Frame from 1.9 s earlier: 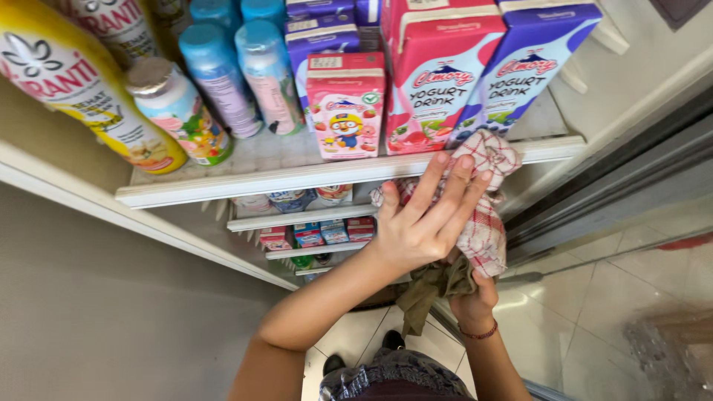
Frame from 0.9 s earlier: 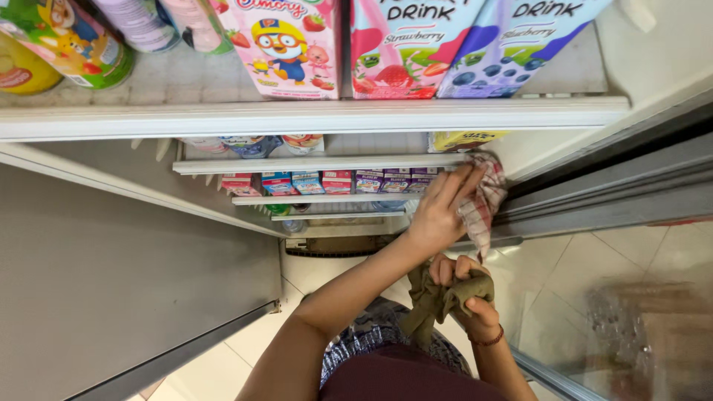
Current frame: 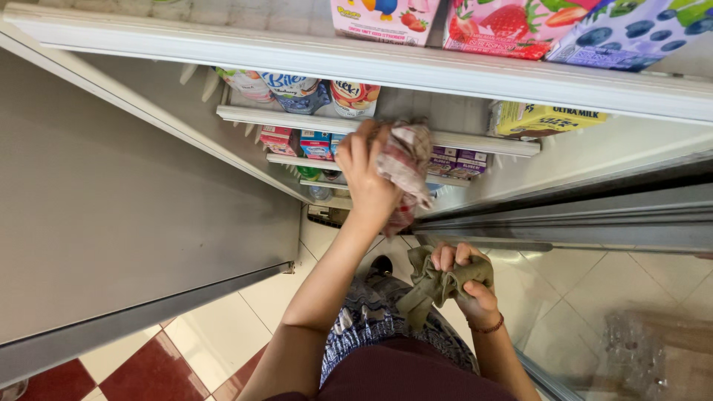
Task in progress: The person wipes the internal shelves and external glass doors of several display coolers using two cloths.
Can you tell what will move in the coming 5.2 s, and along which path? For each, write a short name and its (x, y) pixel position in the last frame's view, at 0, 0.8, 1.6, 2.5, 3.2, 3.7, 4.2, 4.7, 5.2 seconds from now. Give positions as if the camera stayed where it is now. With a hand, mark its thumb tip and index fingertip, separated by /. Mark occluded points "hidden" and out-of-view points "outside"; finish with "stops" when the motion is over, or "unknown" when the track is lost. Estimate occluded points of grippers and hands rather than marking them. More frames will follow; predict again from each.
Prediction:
red and white checkered cloth: (405, 167) (334, 177) (174, 152) (230, 180) (245, 190) (247, 184) (280, 210) (414, 339) outside
olive green cloth: (443, 281) (413, 287) (395, 295) (369, 299) (355, 301) (346, 294) (359, 290) (442, 367) outside
left hand: (418, 160)/(403, 126) (308, 149)/(279, 138) (137, 123)/(87, 117) (218, 152)/(169, 147) (234, 168)/(197, 163) (221, 172)/(197, 163) (294, 213)/(284, 201) (427, 391)/(456, 353) outside
right hand: (468, 285)/(467, 269) (433, 282)/(433, 271) (409, 290)/(411, 280) (375, 293)/(382, 284) (360, 297)/(371, 289) (353, 285)/(363, 279) (379, 264)/(371, 258) (445, 339)/(434, 318) outside

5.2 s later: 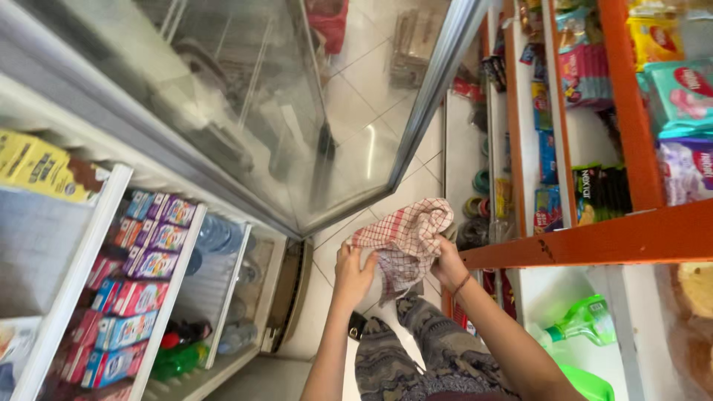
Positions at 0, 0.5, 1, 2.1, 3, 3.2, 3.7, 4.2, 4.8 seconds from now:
red and white checkered cloth: (405, 238) (453, 164) (452, 124) (462, 226) (440, 356) (437, 375) outside outside outside
olive green cloth: (410, 216) (483, 156) (467, 122) (474, 231) (457, 362) (456, 380) outside hidden hidden
glass cooler door with silver frame: (278, 95) (305, 54) (302, 31) (336, 104) (360, 232) (356, 261) (370, 360) outside outside
left hand: (379, 258)/(368, 248) (436, 122)/(441, 103) (458, 98)/(457, 72) (478, 224)/(474, 195) (445, 365)/(439, 329) (445, 389)/(433, 352) outside outside outside
right hand: (431, 236)/(420, 231) (461, 164)/(462, 139) (444, 129)/(470, 82) (448, 226)/(478, 193) (426, 364)/(454, 316) (426, 385)/(448, 332) outside/(432, 378) outside outside

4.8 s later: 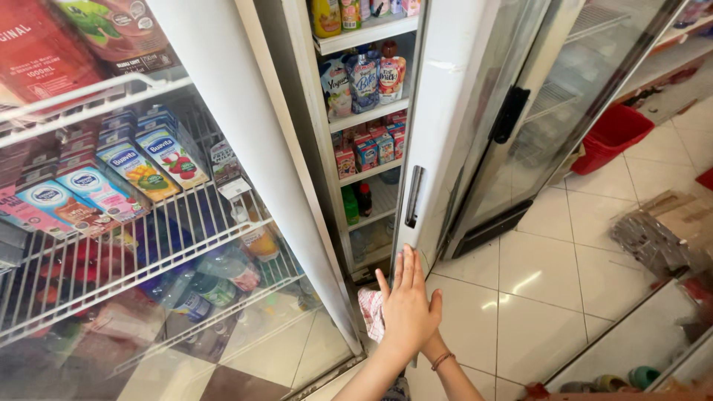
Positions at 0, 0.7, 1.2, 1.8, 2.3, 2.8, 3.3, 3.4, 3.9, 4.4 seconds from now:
red and white checkered cloth: (372, 313) (357, 278) (364, 248) (421, 214) (399, 203) (392, 233) (373, 237) (391, 220) (419, 213) (405, 198)
olive green cloth: hidden hidden hidden (442, 222) (436, 244) (424, 272) (393, 272) (373, 264) (256, 153) hidden
glass cooler door with silver frame: (474, 123) (416, 100) (402, 90) (473, 150) stops
left hand: (439, 294)/(413, 252) (398, 226)/(363, 200) (390, 178)/(351, 169) (426, 235)/(410, 200) (393, 233)/(390, 212) (407, 256)/(388, 232) (383, 275)/(382, 259) (359, 265)/(364, 258) (289, 176)/(261, 142) unknown
right hand: (397, 317)/(405, 289) (374, 276)/(374, 254) (372, 245)/(373, 223) (421, 215)/(417, 207) (458, 216)/(428, 220) (434, 235)/(401, 234) (426, 243)/(384, 224) (424, 233)/(394, 215) (424, 215)/(424, 200) (406, 199)/(407, 186)

